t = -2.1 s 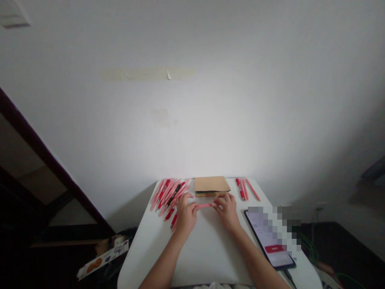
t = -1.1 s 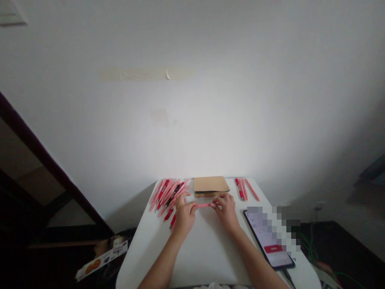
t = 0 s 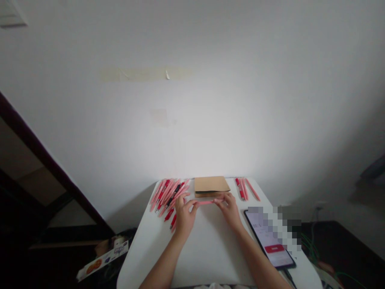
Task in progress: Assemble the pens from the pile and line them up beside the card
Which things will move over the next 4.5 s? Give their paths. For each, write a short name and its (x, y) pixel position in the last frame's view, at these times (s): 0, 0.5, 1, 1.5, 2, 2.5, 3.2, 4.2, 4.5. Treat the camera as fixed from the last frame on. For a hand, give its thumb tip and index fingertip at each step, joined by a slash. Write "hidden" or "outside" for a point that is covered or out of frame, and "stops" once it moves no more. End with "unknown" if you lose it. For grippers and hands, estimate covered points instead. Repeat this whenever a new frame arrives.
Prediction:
pink pen: (206, 202) (218, 203) (224, 206) (224, 205) (225, 204) (226, 204) (226, 204) (228, 202) (231, 201)
left hand: (197, 202)/(197, 203) (203, 207)/(200, 201) (200, 203)/(198, 200) (198, 203)/(198, 200) (198, 207)/(201, 201) (199, 209)/(203, 202) (197, 206)/(201, 201) (205, 201)/(205, 196) (212, 211)/(213, 204)
right hand: (215, 198)/(218, 201) (230, 190)/(224, 192) (233, 190)/(229, 201) (236, 192)/(234, 203) (237, 192)/(235, 202) (237, 192)/(236, 202) (237, 192)/(236, 203) (239, 189)/(233, 194) (231, 192)/(233, 190)

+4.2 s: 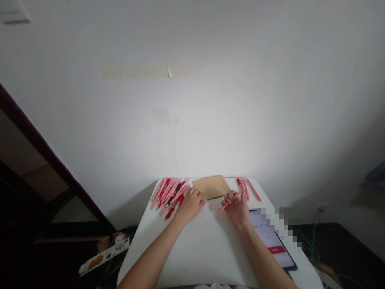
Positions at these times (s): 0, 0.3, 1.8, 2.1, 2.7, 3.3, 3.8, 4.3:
pink pen: (229, 202) (232, 201) (229, 196) (229, 194) (225, 192) stops
brown card notebook: (212, 188) (214, 193) (210, 204) (211, 215) stops
left hand: (205, 201)/(206, 196) (212, 211)/(213, 204) (211, 210)/(211, 199) (211, 213)/(209, 204) stops
right hand: (240, 189)/(234, 195) (232, 192)/(234, 190) (223, 193)/(223, 194) (223, 194)/(220, 192) (219, 193)/(218, 196) (216, 194)/(216, 197) (218, 193)/(218, 198) (219, 193)/(220, 197)

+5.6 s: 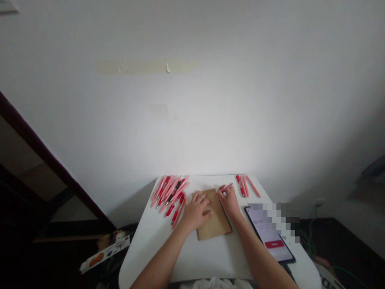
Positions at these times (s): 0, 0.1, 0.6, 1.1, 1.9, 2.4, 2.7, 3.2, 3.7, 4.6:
pink pen: (225, 189) (225, 189) (226, 189) (231, 188) (233, 191) (232, 196) (232, 194) (226, 191) (229, 188) (233, 184)
right hand: (218, 189)/(218, 194) (218, 189)/(218, 194) (220, 188)/(220, 192) (226, 186)/(223, 186) (240, 181)/(231, 187) (243, 184)/(237, 197) (246, 184)/(236, 196) (226, 186)/(224, 184) unknown

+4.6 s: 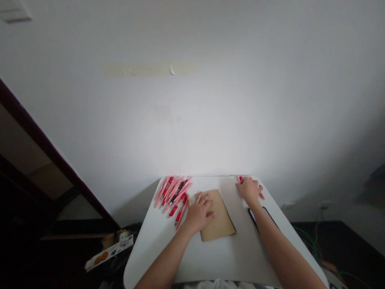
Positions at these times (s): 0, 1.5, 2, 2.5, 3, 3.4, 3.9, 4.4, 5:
brown card notebook: (215, 214) (212, 205) (214, 194) (217, 185) stops
left hand: (216, 214)/(214, 203) (207, 205)/(207, 198) (204, 203)/(204, 197) (209, 203)/(209, 194) (210, 202)/(208, 191) (210, 202)/(208, 190) (203, 200)/(202, 188) (192, 204)/(193, 197) (189, 206)/(190, 204)
right hand: (239, 183)/(242, 184) (222, 202)/(219, 196) (225, 199)/(223, 195) (226, 196)/(224, 191) (225, 196)/(225, 189) (226, 199)/(223, 189) (222, 207)/(216, 199) stops

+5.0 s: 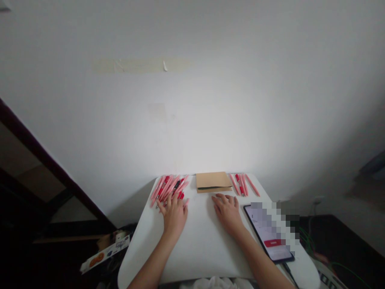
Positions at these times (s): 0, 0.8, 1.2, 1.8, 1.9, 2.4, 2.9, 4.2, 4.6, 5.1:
pink pen: (183, 206) (204, 203) (209, 201) (208, 200) (208, 200) (206, 201) (207, 203) (208, 199) stops
left hand: (184, 205)/(185, 203) (207, 203)/(207, 204) (204, 203)/(203, 201) (199, 202)/(199, 200) (199, 201)/(199, 200) (197, 200)/(199, 201) (197, 202)/(200, 205) (198, 201)/(198, 197) (196, 200)/(198, 200) (197, 200)/(199, 200)
right hand: (217, 205)/(212, 198) (215, 204)/(211, 200) (221, 198)/(217, 197) (223, 196)/(219, 195) (222, 197)/(219, 193) (216, 202)/(214, 201) (217, 200)/(216, 201) (220, 197)/(218, 197) stops

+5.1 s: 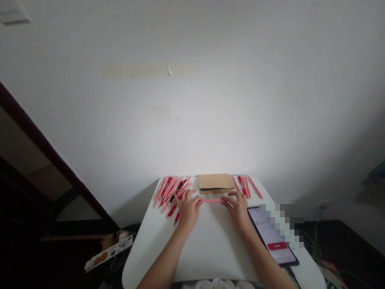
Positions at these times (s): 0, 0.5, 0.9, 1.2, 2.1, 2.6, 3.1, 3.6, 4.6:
left hand: (200, 201)/(202, 201) (200, 201)/(201, 200) (202, 201)/(201, 197) (200, 201)/(201, 199) (201, 201)/(202, 201) (199, 200)/(200, 205) (199, 199)/(200, 201) (196, 200)/(198, 199) (191, 199)/(193, 197)

